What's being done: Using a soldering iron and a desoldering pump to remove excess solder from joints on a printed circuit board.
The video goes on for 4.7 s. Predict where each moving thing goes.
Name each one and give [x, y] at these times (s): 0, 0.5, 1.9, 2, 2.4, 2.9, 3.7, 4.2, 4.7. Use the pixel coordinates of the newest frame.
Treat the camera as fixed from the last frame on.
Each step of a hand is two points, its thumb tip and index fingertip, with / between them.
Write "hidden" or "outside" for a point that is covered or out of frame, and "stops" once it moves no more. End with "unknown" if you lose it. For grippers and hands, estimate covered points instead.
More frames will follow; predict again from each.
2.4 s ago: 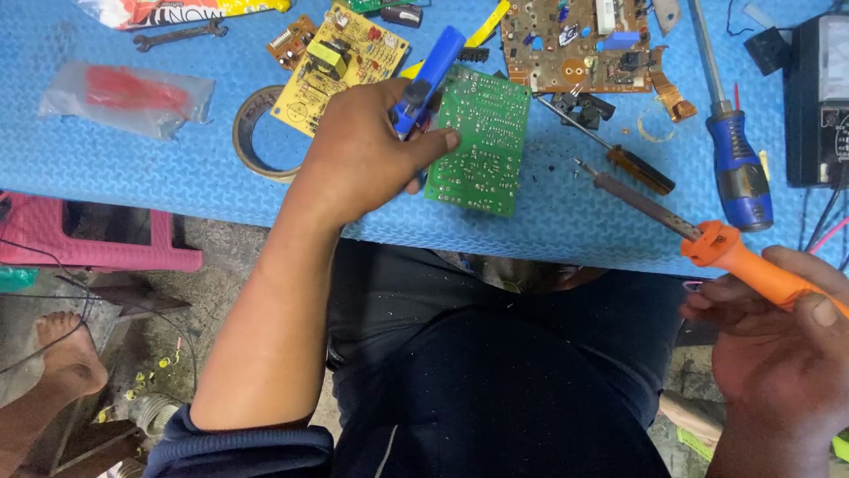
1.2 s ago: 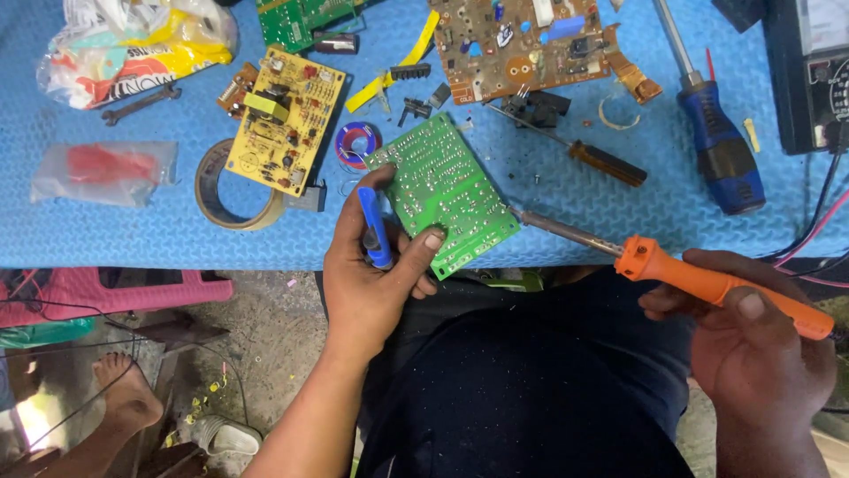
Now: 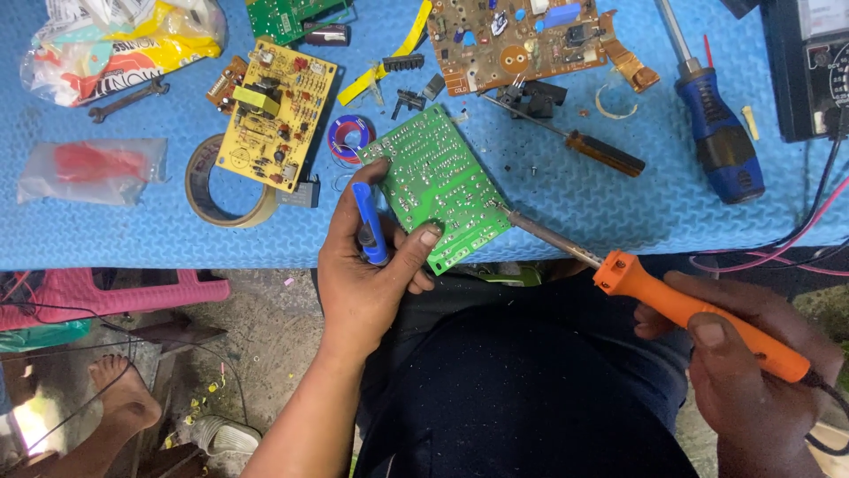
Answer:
orange-handled soldering iron: [626, 276] [623, 279] [620, 273] [621, 275] [619, 274] [614, 280] stops
blue and silver desoldering pump: [371, 236] [370, 237] [254, 142] [263, 120] [348, 62] [344, 66] [335, 72] [410, 90] [427, 96]
left hand: [434, 230]/[388, 166] [432, 231]/[386, 165] [267, 156]/[284, 92] [282, 128]/[278, 64] [370, 65]/[359, 8] [362, 68]/[355, 12] [354, 71]/[342, 4] [434, 101]/[423, 17] [451, 109]/[446, 20]
right hand: [698, 314]/[681, 274] [691, 326]/[680, 279] [687, 312]/[671, 274] [688, 309]/[669, 273] [687, 309]/[668, 273] [681, 324]/[668, 281] [671, 330]/[661, 286] stops

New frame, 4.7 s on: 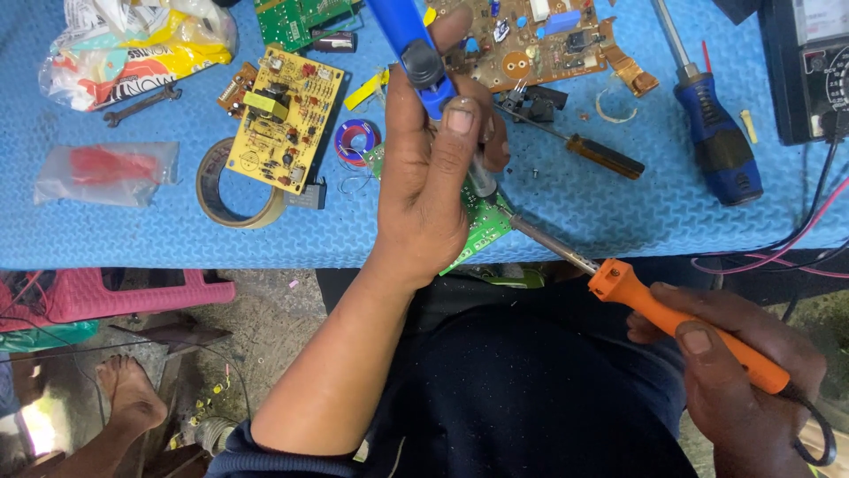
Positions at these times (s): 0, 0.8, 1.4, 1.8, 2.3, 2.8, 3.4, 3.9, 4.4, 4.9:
green printed circuit board: [479, 223] [479, 223] [479, 223] [479, 223] [444, 192] [444, 190] [440, 192] [440, 192] [438, 192] [434, 194]
orange-handled soldering iron: [618, 283] [620, 283] [651, 269] [637, 275] [628, 276] [628, 279] [618, 287] stops
blue and silver desoldering pump: [438, 97] [498, 115] [276, 138] [288, 124] [399, 181] [405, 194] [404, 196] [404, 196] [403, 197] [285, 142]
left hand: [462, 109]/[456, 23] [519, 143]/[554, 109] [141, 92]/[311, 174] [210, 65]/[321, 101] [458, 258]/[407, 112] [461, 279]/[410, 120] [459, 280]/[412, 126] [460, 279]/[415, 128] [459, 280]/[414, 128] [344, 162]/[322, 85]
right hand: [682, 332]/[673, 285] [687, 328]/[673, 288] [734, 310]/[706, 275] [717, 310]/[689, 275] [706, 313]/[679, 278] [702, 317]/[675, 283] [684, 331]/[667, 290] stops

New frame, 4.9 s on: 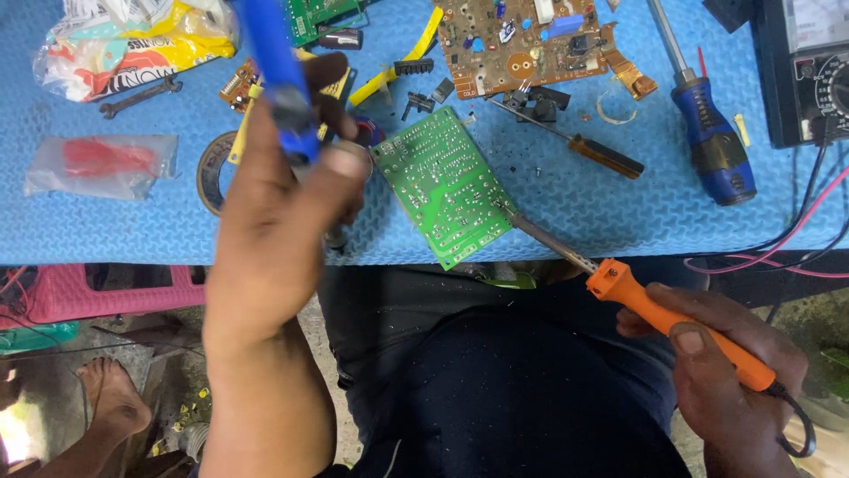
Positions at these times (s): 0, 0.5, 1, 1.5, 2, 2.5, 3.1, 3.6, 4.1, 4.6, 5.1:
orange-handled soldering iron: [614, 281] [613, 285] [612, 285] [612, 285] [612, 287] [612, 286] [628, 273] [700, 253] [651, 280] [630, 281] [622, 280]
blue and silver desoldering pump: [297, 135] [334, 109] [370, 69] [436, 90] [492, 121] [521, 113] [341, 101] [416, 210] [417, 223] stops
left hand: [356, 157]/[335, 80] [359, 125]/[381, 55] [388, 80]/outside [463, 101]/[458, 23] [527, 142]/[530, 62] [546, 153]/[564, 70] [394, 121]/[408, 151] [465, 259]/[423, 130] [471, 280]/[408, 132] [477, 283]/[405, 131] [476, 285]/[404, 133]
right hand: [679, 326]/[663, 285] [675, 333]/[663, 286] [676, 329]/[662, 289] [678, 332]/[662, 289] [680, 331]/[659, 291] [677, 330]/[660, 288] [715, 297]/[670, 270] [789, 280]/[742, 255] [736, 314]/[696, 277] [709, 313]/[674, 280] [699, 314]/[668, 282]

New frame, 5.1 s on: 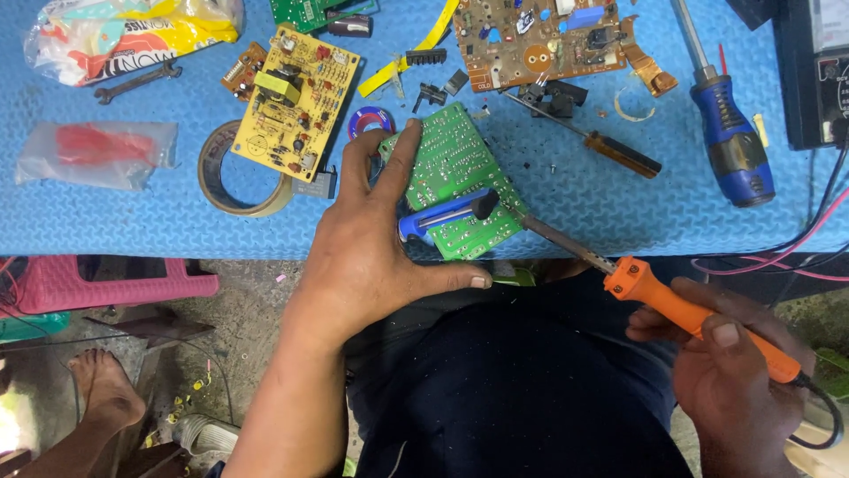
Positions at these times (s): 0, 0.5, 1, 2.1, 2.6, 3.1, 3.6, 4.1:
green printed circuit board: [452, 179] [451, 183] [452, 183] [494, 215] stops
orange-handled soldering iron: [631, 280] [623, 289] [621, 286] [615, 290] stops
blue and silver desoldering pump: [424, 220] [423, 223] [425, 222] [412, 82] [439, 79] [465, 87] [264, 109] [386, 74]
left hand: [486, 283]/[414, 126] [484, 287]/[413, 127] [486, 288]/[414, 123] [426, 68]/[440, 34] [462, 76]/[476, 29] [495, 91]/[511, 107] [167, 50]/[294, 145] [410, 69]/[421, 20]
right hand: [710, 316]/[678, 282] [690, 335]/[671, 295] [689, 337]/[671, 291] [679, 336]/[660, 295] [679, 334]/[662, 293] [679, 338]/[662, 296] [676, 338]/[664, 295] [676, 345]/[664, 296]

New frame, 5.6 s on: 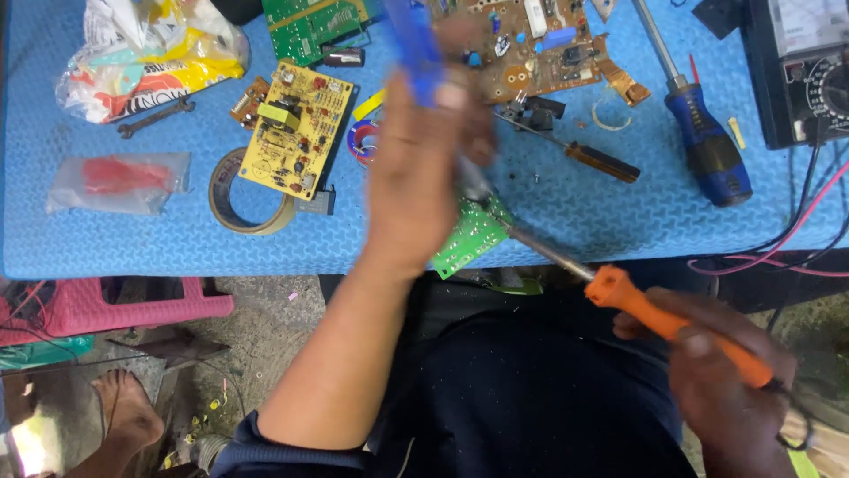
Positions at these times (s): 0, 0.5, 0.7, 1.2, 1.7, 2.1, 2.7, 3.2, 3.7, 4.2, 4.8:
green printed circuit board: [471, 230] [471, 230] [445, 191] [451, 190] [423, 163] [445, 172] [452, 167] [449, 174] stops
orange-handled soldering iron: [613, 289] [673, 267] [662, 268] [664, 276] [684, 271] [764, 221] [750, 250] [643, 271] [624, 272] [621, 273] [618, 278]
blue and silver desoldering pump: [427, 82] [385, 213] [399, 223] [399, 229] [404, 231] [366, 212] [378, 210] [417, 220] stops
left hand: [461, 91]/[470, 72] [465, 288]/[396, 143] [474, 285]/[397, 148] [474, 280]/[390, 155] [484, 246]/[387, 145] [443, 235]/[391, 140] [465, 235]/[403, 134] [493, 244]/[423, 144] [494, 249]/[421, 146] stops
right hand: [683, 335]/[662, 296] [761, 299]/[721, 268] [751, 301]/[711, 270] [752, 306]/[706, 275] [777, 309]/[724, 271] [842, 311]/[817, 257] [842, 328]/[812, 268] [731, 313]/[705, 278] [704, 310]/[675, 276] [694, 308]/[670, 273] [684, 315]/[667, 278]

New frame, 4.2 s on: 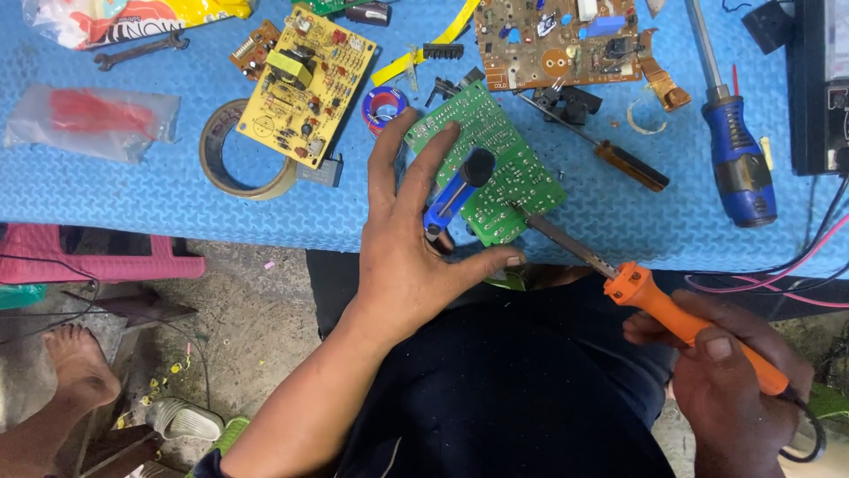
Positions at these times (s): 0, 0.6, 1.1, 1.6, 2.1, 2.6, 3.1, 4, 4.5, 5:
blue and silver desoldering pump: [442, 214] [439, 215] [441, 217] [414, 209] [290, 211] [268, 160] [374, 73] [362, 62] [408, 65] [436, 81]
left hand: [521, 254]/[458, 135] [517, 254]/[455, 135] [520, 257]/[456, 134] [483, 232]/[424, 120] [195, 205]/[312, 255] [190, 133]/[275, 104] [402, 66]/outside [382, 62]/outside [433, 77]/[418, 18] [451, 101]/[416, 7]
right hand: [706, 331]/[682, 291] [696, 337]/[680, 296] [691, 343]/[679, 300] stops

